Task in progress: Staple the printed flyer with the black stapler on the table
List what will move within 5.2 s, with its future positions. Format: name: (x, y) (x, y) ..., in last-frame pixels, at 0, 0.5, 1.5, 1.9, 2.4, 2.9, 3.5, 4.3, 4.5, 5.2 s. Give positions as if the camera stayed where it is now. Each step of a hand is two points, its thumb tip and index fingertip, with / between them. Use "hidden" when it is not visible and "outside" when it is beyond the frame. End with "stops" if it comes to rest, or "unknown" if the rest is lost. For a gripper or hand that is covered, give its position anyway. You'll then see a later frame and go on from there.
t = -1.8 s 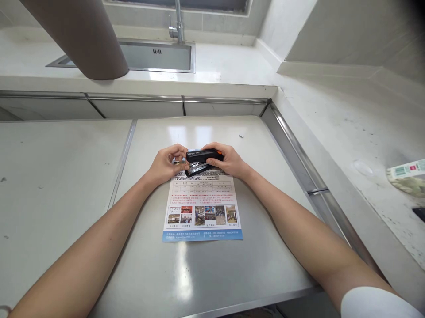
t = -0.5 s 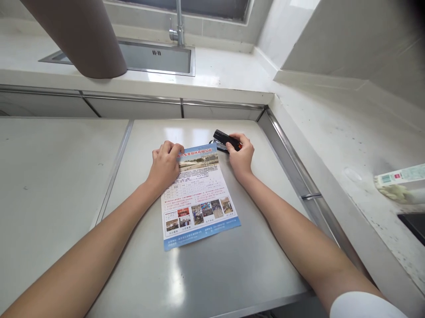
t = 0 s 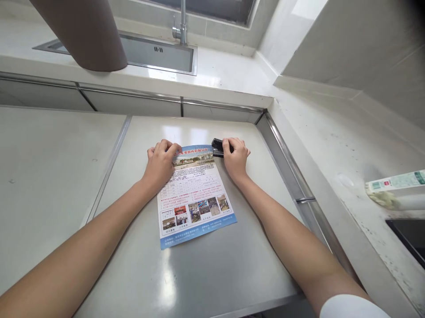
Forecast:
black stapler with orange button: (222, 148) (224, 152) (220, 161) (216, 162) (213, 162) (212, 161) (209, 162) stops
left hand: (167, 161)/(181, 153) (166, 160)/(178, 153) (166, 159)/(176, 153) (167, 159)/(176, 153) (190, 169)/(200, 169) (194, 181)/(209, 176) stops
right hand: (226, 139)/(221, 145) (233, 137)/(230, 151) (223, 145)/(227, 160) (217, 150)/(221, 164) (216, 151)/(215, 162) (216, 150)/(214, 161) (210, 151)/(211, 160) (209, 152)/(211, 163) stops

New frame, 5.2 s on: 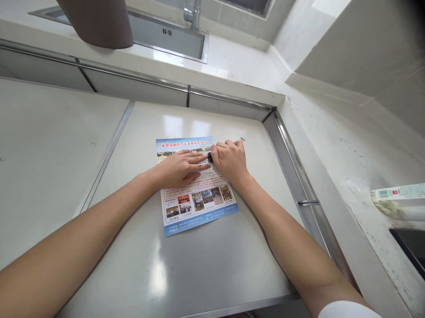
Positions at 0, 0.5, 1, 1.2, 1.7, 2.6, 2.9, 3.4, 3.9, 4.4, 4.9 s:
black stapler with orange button: (211, 157) (212, 156) (219, 151) (221, 151) (227, 149) stops
left hand: (198, 174)/(213, 169) (193, 164)/(204, 164) (196, 167)/(206, 162) (196, 168)/(207, 163) (197, 171)/(209, 168) (197, 171)/(210, 170) (197, 172)/(210, 172) (197, 172)/(205, 172) (197, 172)/(209, 171) stops
right hand: (213, 145)/(214, 158) (209, 149)/(210, 157) (229, 140)/(221, 151) (231, 139)/(224, 151) (238, 136)/(230, 149) stops

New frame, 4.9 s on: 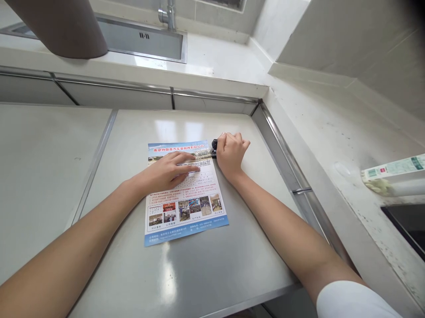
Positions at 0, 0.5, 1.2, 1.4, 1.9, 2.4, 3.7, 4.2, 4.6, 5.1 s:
black stapler with orange button: (215, 147) (216, 147) (217, 148) (221, 148) (215, 153) (176, 168) (240, 176) stops
printed flyer with blue borders: (184, 188) (184, 188) (182, 190) (180, 193) (179, 193) (179, 193) (239, 192) stops
left hand: (188, 174)/(201, 172) (189, 174)/(197, 172) (176, 159)/(155, 167) (173, 155)/(152, 167) (142, 135)/(131, 152) (123, 126)/(119, 148) (124, 126)/(118, 146) (124, 126)/(118, 147) (126, 127)/(120, 147) (127, 128)/(120, 146)
right hand: (224, 134)/(219, 148) (224, 134)/(219, 147) (218, 133)/(220, 151) (214, 154)/(214, 149) (213, 159)/(212, 150) (179, 173)/(177, 170) (265, 135)/(267, 149) (254, 143)/(260, 155) (251, 146)/(261, 158) (248, 147)/(259, 159)

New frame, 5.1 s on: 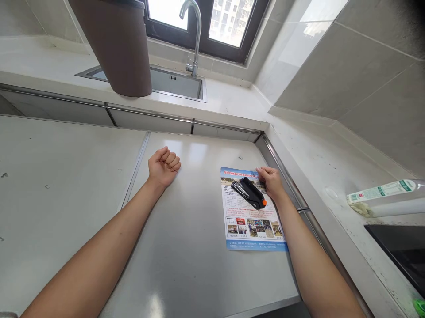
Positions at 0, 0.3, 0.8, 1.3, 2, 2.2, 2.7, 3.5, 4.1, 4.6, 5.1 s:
black stapler with orange button: (250, 193) (250, 193) (250, 193) (250, 193) (250, 193) (250, 193) (250, 193) (250, 193) (238, 182) (179, 189) (168, 191)
printed flyer with blue borders: (252, 206) (252, 206) (252, 206) (252, 206) (252, 206) (252, 206) (252, 206) (252, 206) (241, 195) (177, 210) (167, 212)
left hand: (169, 149)/(160, 162) (169, 149)/(160, 162) (170, 149)/(160, 162) (170, 149)/(161, 162) (171, 150)/(161, 162) (171, 150)/(161, 162) (171, 150)/(161, 162) (172, 150)/(162, 162) (174, 153)/(163, 165) (85, 137)/(98, 157) (94, 136)/(105, 156)
right hand: (256, 169)/(266, 179) (255, 169)/(265, 179) (254, 169)/(266, 179) (254, 170)/(266, 179) (253, 170)/(265, 180) (253, 170)/(265, 180) (250, 171)/(263, 179) (240, 171)/(240, 162) (230, 164)/(230, 153) (174, 169)/(172, 156) (165, 168)/(163, 151)

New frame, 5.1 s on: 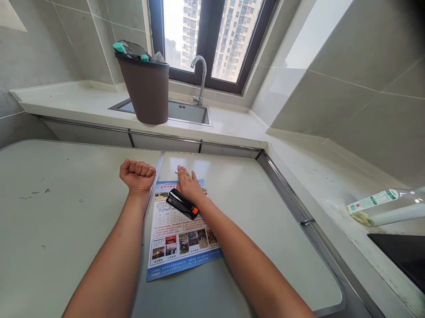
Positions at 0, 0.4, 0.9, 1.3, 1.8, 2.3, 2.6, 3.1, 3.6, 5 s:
left hand: (128, 157)/(133, 173) (130, 156)/(134, 172) (135, 156)/(136, 171) (136, 157)/(137, 171) (136, 156)/(137, 172) (138, 156)/(138, 171) (139, 157)/(138, 171) (140, 156)/(138, 171) stops
right hand: (179, 183)/(177, 168) (209, 179)/(202, 171) (246, 183)/(242, 183) (244, 183)/(240, 185) (243, 183)/(240, 186) (243, 184)/(240, 186) (243, 184)/(240, 186) (243, 183)/(240, 186) (243, 184)/(240, 186) (180, 209)/(177, 189)

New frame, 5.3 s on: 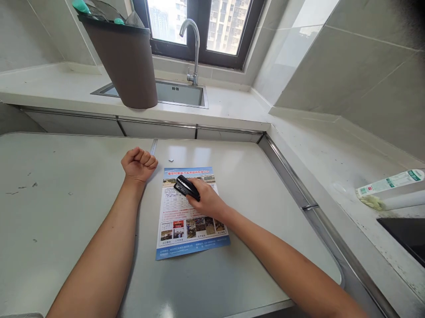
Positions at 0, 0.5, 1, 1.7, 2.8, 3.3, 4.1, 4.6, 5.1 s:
black stapler with orange button: (188, 188) (203, 187) (204, 186) (215, 175) stops
printed flyer with blue borders: (191, 209) (209, 207) (208, 207) (212, 209) stops
left hand: (138, 143)/(134, 161) (195, 180)/(180, 178) (194, 174)/(199, 175) (200, 186)/(200, 176) (200, 184)/(199, 179) (200, 184)/(198, 180) (199, 184)/(198, 179) (198, 181)/(194, 178) (197, 169)/(199, 169)
right hand: (190, 196)/(183, 184) (207, 194)/(204, 184) (212, 190)/(208, 181) (222, 177)/(218, 170) (235, 169)/(232, 182) (234, 169)/(243, 180) (233, 170)/(242, 180) (216, 180)/(218, 175) (223, 179)/(217, 171)

